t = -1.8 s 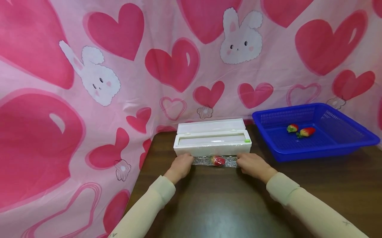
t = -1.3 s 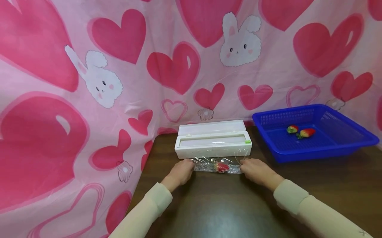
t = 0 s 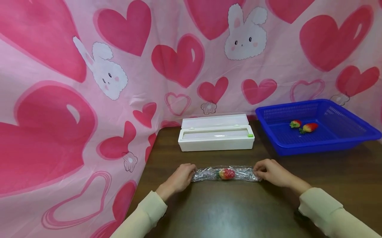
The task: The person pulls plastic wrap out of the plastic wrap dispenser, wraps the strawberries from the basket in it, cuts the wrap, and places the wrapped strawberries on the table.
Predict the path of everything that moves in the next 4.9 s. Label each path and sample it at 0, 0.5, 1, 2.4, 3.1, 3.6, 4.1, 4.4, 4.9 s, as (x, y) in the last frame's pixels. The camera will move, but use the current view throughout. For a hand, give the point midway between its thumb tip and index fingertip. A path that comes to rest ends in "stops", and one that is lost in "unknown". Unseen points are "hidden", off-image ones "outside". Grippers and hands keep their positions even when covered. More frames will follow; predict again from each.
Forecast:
plastic-wrapped strawberry: (226, 174) (227, 171) (226, 172) (226, 163) (226, 162) (222, 162) (218, 165) (218, 167) (221, 170)
left hand: (196, 174) (200, 170) (200, 178) (198, 164) (200, 169) (201, 165) (211, 165) (214, 167) (222, 167)
right hand: (255, 175) (250, 168) (249, 179) (249, 165) (246, 167) (228, 162) (221, 170) (220, 171) (223, 174)

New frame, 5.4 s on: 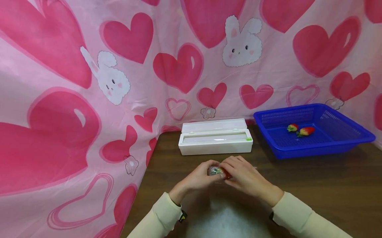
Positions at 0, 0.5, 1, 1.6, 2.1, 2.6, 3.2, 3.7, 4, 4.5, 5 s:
plastic-wrapped strawberry: (219, 172) (222, 172) (221, 174) (219, 171) (221, 173) (222, 173) (220, 174) (221, 177) (222, 177) (224, 180) (243, 169)
left hand: (223, 173) (223, 171) (221, 173) (220, 173) (223, 176) (223, 174) (222, 171) (224, 180) (226, 183) (227, 185) (217, 174)
right hand: (221, 177) (225, 175) (228, 179) (232, 172) (226, 175) (226, 172) (226, 180) (225, 180) (226, 181) (227, 184) (250, 174)

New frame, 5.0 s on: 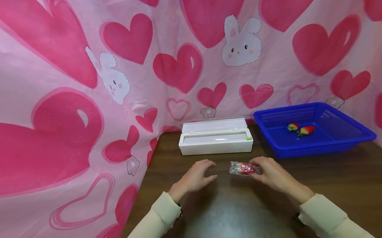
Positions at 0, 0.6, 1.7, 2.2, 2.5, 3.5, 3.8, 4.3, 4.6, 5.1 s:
plastic-wrapped strawberry: (244, 169) hidden (253, 158) stops
sheet of clear plastic wrap: hidden hidden hidden hidden hidden (216, 132) (216, 131) (214, 131) (214, 130) (214, 140)
left hand: (217, 173) (199, 161) (196, 141) (196, 139) (194, 138) (193, 132) (192, 131) (188, 131) (185, 132) (181, 145)

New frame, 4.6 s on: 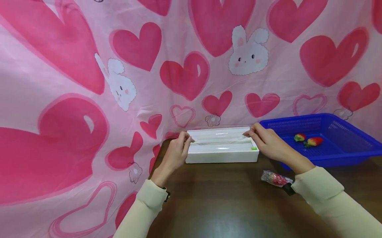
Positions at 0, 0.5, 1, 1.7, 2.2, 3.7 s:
sheet of clear plastic wrap: (220, 139) (221, 149) (219, 167) (224, 188) (225, 192) (226, 194)
left hand: (191, 140) (187, 154) (185, 182) (200, 224) (198, 230) (189, 235)
right hand: (251, 136) (257, 150) (257, 182) (265, 223) (263, 228) outside

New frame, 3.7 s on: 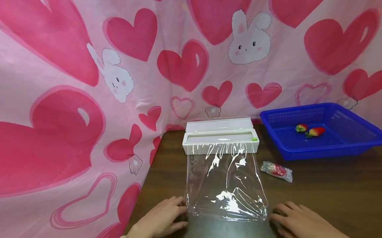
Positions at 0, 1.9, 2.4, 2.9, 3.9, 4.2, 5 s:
sheet of clear plastic wrap: (224, 184) (230, 179) (228, 179) (228, 179) (225, 189) (225, 189) (223, 175)
red strawberry with green leaves: (301, 128) (301, 128) (295, 124) (289, 120) (228, 171) (226, 178) (225, 187)
left hand: (188, 224) (221, 181) (221, 182) (219, 181) (230, 177) (228, 183) (224, 192)

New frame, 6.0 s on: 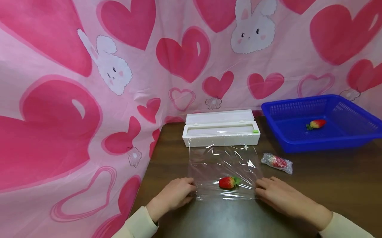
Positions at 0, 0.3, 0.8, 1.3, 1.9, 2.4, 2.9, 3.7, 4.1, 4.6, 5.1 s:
left hand: (194, 198) (194, 196) (198, 198) (195, 194) (193, 194) (195, 187) (196, 185) (207, 184) (197, 185) (205, 190) (199, 185)
right hand: (260, 201) (264, 202) (268, 201) (263, 202) (264, 198) (261, 188) (260, 187) (251, 182) (262, 183) (255, 189) (257, 183)

